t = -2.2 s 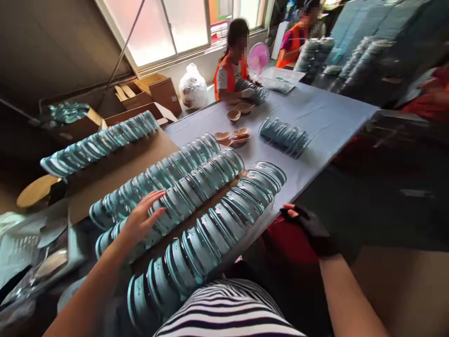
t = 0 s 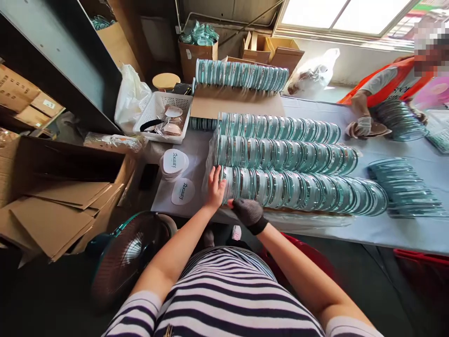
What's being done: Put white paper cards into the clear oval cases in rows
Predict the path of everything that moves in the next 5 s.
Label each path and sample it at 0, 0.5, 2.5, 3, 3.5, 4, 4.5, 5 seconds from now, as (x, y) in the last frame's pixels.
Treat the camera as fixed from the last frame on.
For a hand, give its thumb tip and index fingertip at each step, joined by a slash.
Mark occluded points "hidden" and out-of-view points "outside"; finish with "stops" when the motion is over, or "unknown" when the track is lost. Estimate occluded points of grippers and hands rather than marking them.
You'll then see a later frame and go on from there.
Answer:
row of clear oval cases: (295, 191) (301, 189) (297, 192) (304, 191) (309, 192) (306, 191) stops
left hand: (226, 179)/(222, 167) (238, 186)/(236, 176) (253, 194)/(254, 179) (253, 194)/(254, 178) (254, 193)/(257, 179) (268, 197)/(269, 180) (268, 196)/(269, 181) (285, 202)/(288, 184)
right hand: (233, 198)/(232, 198) (244, 172)/(246, 169) (255, 175)/(257, 171) (261, 175)/(257, 174) (259, 213)/(254, 210) (273, 173)/(269, 171) (267, 218)/(261, 214) (290, 172)/(283, 170)

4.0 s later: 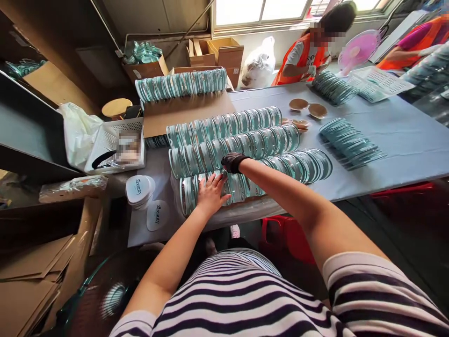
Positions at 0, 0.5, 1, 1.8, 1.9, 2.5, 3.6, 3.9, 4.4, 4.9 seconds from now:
left hand: (229, 194)/(227, 178) (228, 194)/(225, 179) (245, 193)/(244, 176) (248, 192)/(249, 175) (257, 190)/(258, 173) (259, 191)/(259, 173) (278, 182)/(275, 166) (278, 184)/(276, 168) (286, 179)/(283, 165) (290, 178)/(284, 164)
right hand: (228, 170)/(226, 169) (239, 213)/(234, 211) (243, 164)/(239, 163) (258, 192)/(254, 190) (261, 168)/(258, 163) (268, 193)/(265, 193) (270, 159)/(265, 158) (283, 184)/(280, 184) (294, 178)/(287, 176) (286, 157)/(282, 156)

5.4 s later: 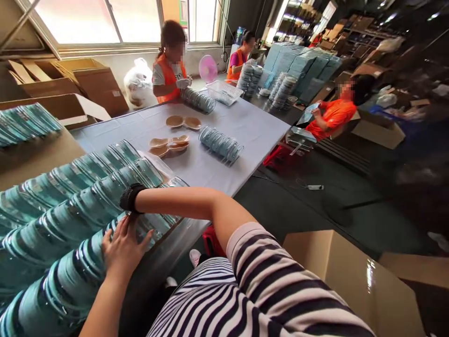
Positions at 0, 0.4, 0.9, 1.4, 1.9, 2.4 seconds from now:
row of clear oval cases: (98, 257) (76, 279) (93, 265) (86, 267) (86, 266) (87, 264)
left hand: (145, 230)/(134, 214) (146, 229)/(136, 214) (147, 229)/(137, 213) (154, 220)/(145, 203) (165, 213)/(154, 199) (164, 215)/(155, 200)

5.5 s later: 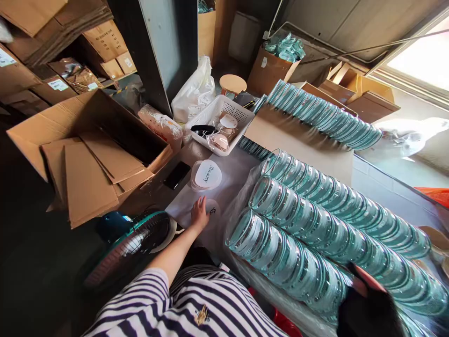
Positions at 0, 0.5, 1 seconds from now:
left hand: (206, 212)/(205, 197) (206, 179)/(200, 167) (206, 179)/(200, 168)

